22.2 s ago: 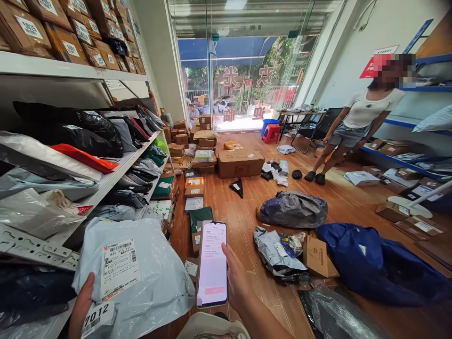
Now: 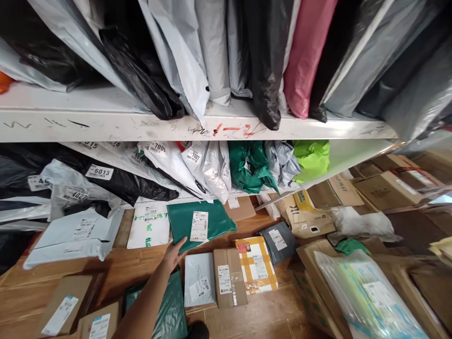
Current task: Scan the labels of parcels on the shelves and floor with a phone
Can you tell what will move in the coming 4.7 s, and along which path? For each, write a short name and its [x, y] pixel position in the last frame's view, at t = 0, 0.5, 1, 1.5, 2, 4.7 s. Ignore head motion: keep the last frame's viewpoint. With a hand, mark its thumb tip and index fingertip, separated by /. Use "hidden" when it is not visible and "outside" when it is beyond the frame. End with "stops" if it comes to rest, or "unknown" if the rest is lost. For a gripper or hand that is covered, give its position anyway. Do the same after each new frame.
green mailer bag with white label: [199, 223] outside hidden hidden hidden hidden

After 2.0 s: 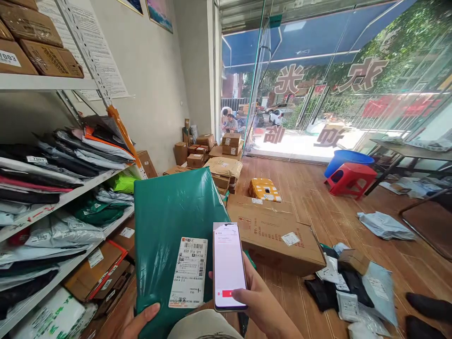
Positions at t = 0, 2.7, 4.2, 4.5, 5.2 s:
smartphone: [229, 266] [281, 266] hidden hidden outside
green mailer bag with white label: [178, 245] [212, 229] outside hidden hidden
left hand: [157, 300]/[150, 284] [202, 274]/[194, 264] outside unknown
right hand: [232, 296]/[229, 242] [291, 294]/[277, 247] unknown

